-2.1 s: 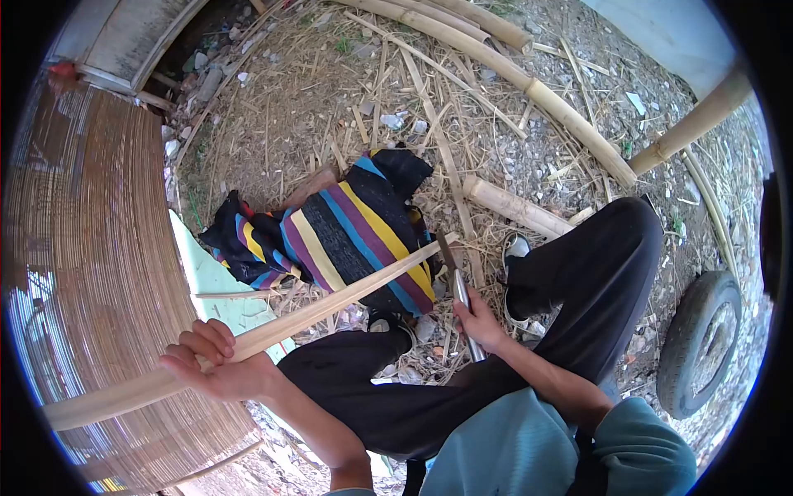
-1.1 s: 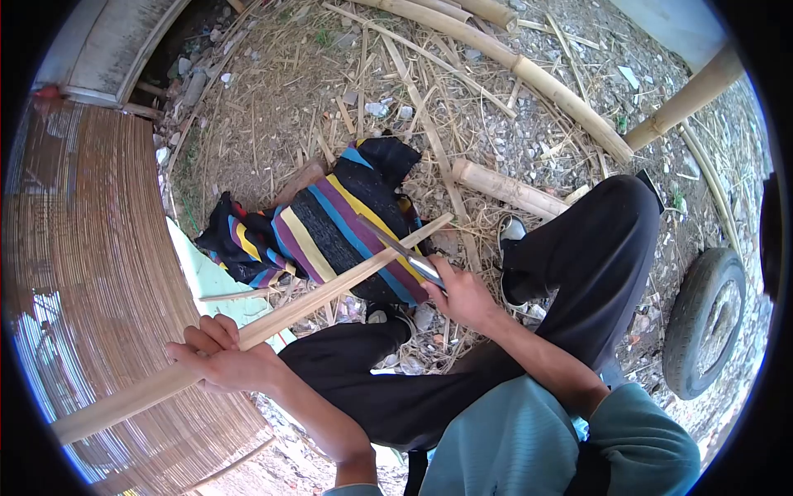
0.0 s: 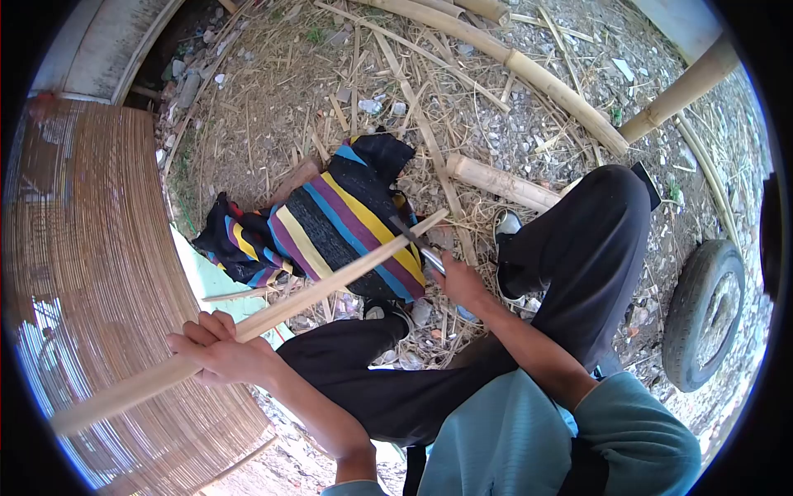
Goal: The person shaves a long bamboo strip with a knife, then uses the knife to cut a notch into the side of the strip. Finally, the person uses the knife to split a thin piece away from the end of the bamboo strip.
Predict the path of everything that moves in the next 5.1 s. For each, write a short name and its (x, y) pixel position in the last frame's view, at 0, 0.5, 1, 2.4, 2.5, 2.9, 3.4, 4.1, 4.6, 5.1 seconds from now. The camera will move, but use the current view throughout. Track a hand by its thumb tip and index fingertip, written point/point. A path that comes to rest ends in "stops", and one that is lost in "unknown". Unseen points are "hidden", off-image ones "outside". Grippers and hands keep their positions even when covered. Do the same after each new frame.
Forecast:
knife with shiny metal handle: (421, 247) (423, 246) (422, 245) (425, 236) (414, 241) (419, 240) (422, 230) (429, 236) (428, 239) (406, 249)
left hand: (166, 331)/(201, 350) (164, 330)/(204, 350) (166, 331)/(201, 351) (165, 322)/(198, 343) (170, 324)/(194, 340) (171, 324)/(196, 341) (167, 322)/(198, 343) (168, 321)/(199, 342) (172, 319)/(204, 339) (173, 312)/(202, 333)

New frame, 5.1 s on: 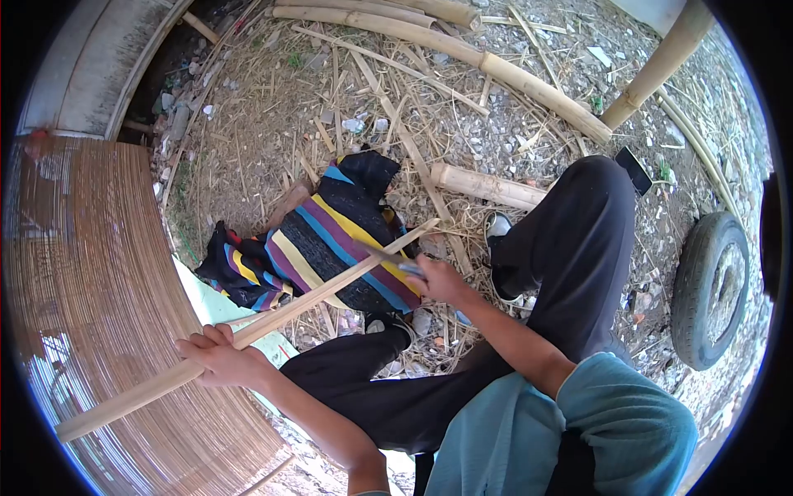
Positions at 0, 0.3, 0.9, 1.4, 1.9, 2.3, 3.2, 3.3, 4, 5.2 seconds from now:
long bamboo strip: (266, 324) (267, 322) (267, 321) (264, 319) (259, 341) (256, 359) (266, 356) (268, 355) stops
knife with shiny metal handle: (396, 262) (420, 245) (444, 239) (451, 243) (443, 244) (442, 271) (404, 264) (413, 265) (416, 260) (406, 256)
left hand: (176, 334)/(204, 352) (180, 331)/(205, 346) (181, 333)/(207, 350) (171, 325)/(196, 341) (159, 364)/(193, 381) (156, 378)/(186, 391) (157, 377)/(186, 390) (157, 376)/(186, 389) (158, 377)/(183, 385) (157, 377)/(179, 377)
right hand: (408, 276)/(419, 261) (428, 264)/(442, 260) (443, 250)/(455, 257) (452, 254)/(462, 252) (446, 258)/(461, 260) (441, 287)/(456, 286) (424, 280)/(434, 268) (433, 282)/(443, 270) (430, 278)/(440, 267) (422, 273)/(432, 264)

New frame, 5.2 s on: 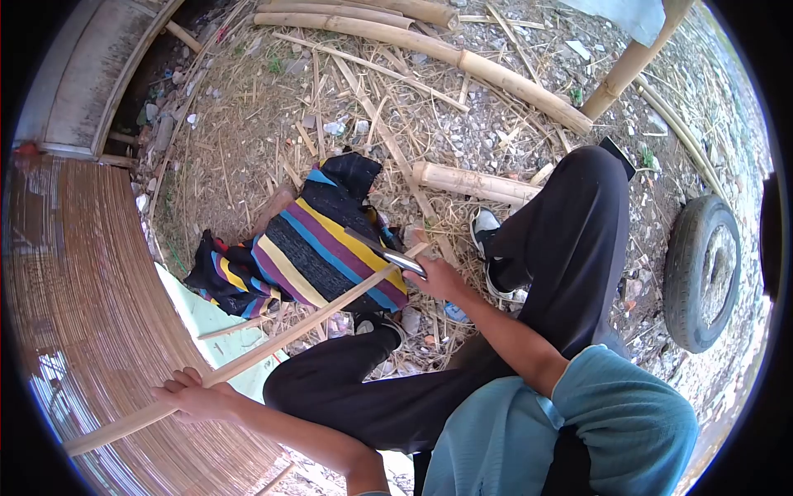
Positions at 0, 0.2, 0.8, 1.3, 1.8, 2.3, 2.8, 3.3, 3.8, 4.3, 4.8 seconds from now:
knife with shiny metal handle: (390, 254) (432, 261) (434, 248) (431, 252) (428, 258) (390, 243) (409, 241) (409, 241) (415, 245) (424, 247) (433, 251)
left hand: (148, 382)/(170, 381) (150, 382)/(168, 379) (150, 386)/(172, 389) (158, 403)/(166, 385) stops
right hand: (407, 270)/(417, 261) (442, 277)/(454, 267) (434, 260)/(444, 266) (430, 264)/(438, 270) (433, 274)/(442, 272) (404, 261)/(414, 258) (417, 253)/(425, 252) (418, 255)/(428, 254) (422, 257)/(433, 258) (431, 255)/(441, 260) (438, 261)/(447, 267)

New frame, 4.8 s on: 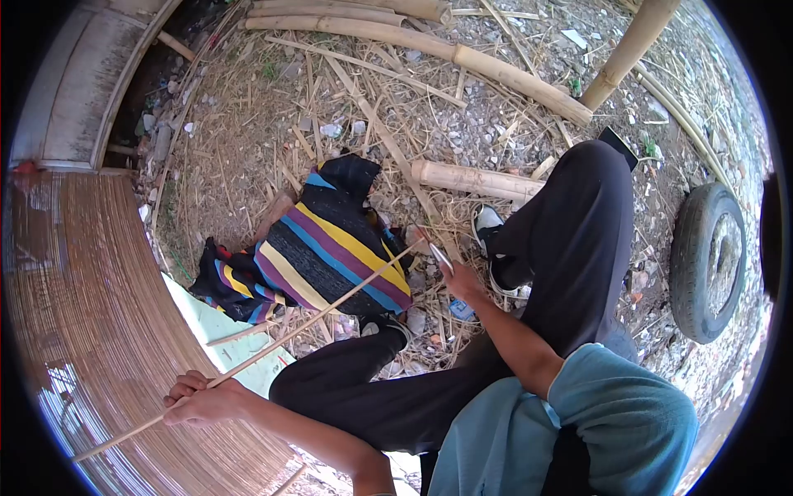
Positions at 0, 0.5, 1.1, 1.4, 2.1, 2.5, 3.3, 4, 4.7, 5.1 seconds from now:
long bamboo strip: (260, 355) (261, 356) (260, 357) (259, 357) (258, 356) (259, 358) (258, 357) (257, 357) (169, 413) (166, 413)
knife with shiny metal handle: (435, 250) (429, 249) (429, 255) (451, 265) (408, 262) (441, 264) (444, 262) (439, 260) (444, 252) (446, 246)
right hand: (441, 261)/(450, 266) (437, 259)/(449, 263) (438, 266)/(450, 267) (457, 271)/(469, 273) (419, 279)/(428, 276) (442, 274)/(453, 282) (447, 271)/(456, 287) (447, 271)/(461, 270) (443, 266)/(451, 274) (448, 263)/(465, 248)

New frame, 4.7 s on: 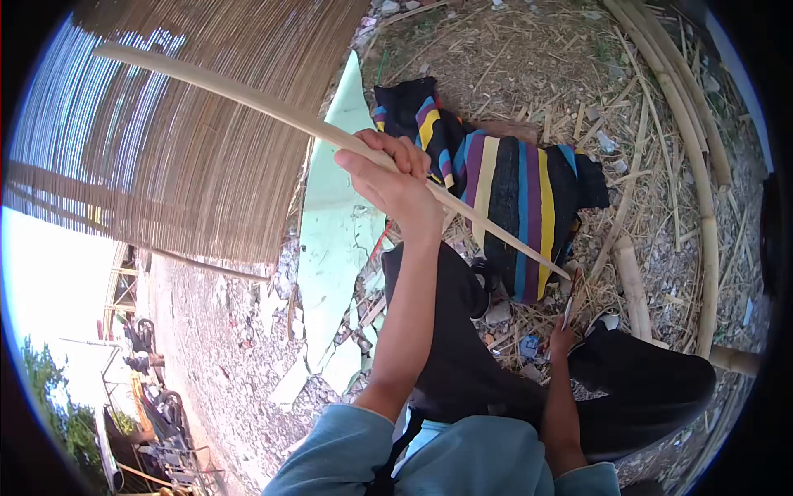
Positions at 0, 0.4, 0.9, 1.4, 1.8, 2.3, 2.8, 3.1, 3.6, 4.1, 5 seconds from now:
long bamboo strip: (341, 139) (336, 135) (347, 139) (340, 136) (360, 144) (418, 108) (465, 93) (428, 106) (424, 111) (433, 112) (431, 128)
knife with shiny metal handle: (570, 304) (572, 302) (569, 306) (568, 306) (582, 267) (593, 176) (533, 174) (526, 170) (523, 171) (530, 172) (588, 198)
left hand: (330, 152)/(383, 143) (330, 154)/(384, 143) (330, 154)/(389, 139) (329, 151)/(391, 141) (329, 150)/(388, 141) (495, 121)/(510, 121) (524, 136)/(537, 138) (499, 134)/(510, 135) (494, 133)/(506, 135) (500, 134)/(513, 136) (498, 126)/(516, 128)
right hand: (560, 311)/(553, 320) (560, 312)/(575, 318) (557, 314)/(576, 316) (557, 311)/(556, 321) (576, 278)/(572, 289) (598, 211)/(598, 199) (560, 374)/(584, 200) unknown

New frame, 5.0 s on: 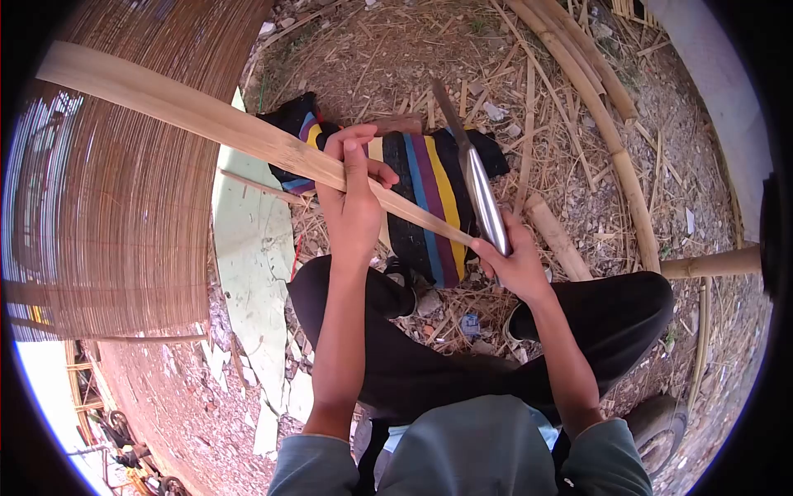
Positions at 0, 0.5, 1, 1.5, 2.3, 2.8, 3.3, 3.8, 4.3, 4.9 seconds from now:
long bamboo strip: (291, 154) (289, 185) (341, 194) (351, 203) (345, 213) (353, 202) (350, 201) (358, 206) (357, 204) (383, 210)
knife with shiny metal handle: (473, 174) (466, 259) (483, 264) (488, 266) (470, 253) (484, 262) (487, 263) (494, 267) (497, 266) (493, 261)
left hand: (350, 135)/(373, 129) (246, 162)/(287, 178) (252, 150)/(292, 170) (263, 152)/(286, 171) (223, 176)/(259, 184) (246, 152)/(271, 159) (247, 149)/(279, 163) (241, 166)/(280, 177) (244, 159)/(283, 168) (247, 157)/(289, 165)
right hand: (472, 240)/(483, 221) (462, 291)/(474, 281) (478, 277)/(476, 289) (483, 276)/(476, 289) (471, 275)/(473, 279) (481, 272)/(477, 282) (485, 268)/(476, 277) (491, 276)/(486, 293) (489, 274)/(484, 298) (492, 272)/(490, 291)

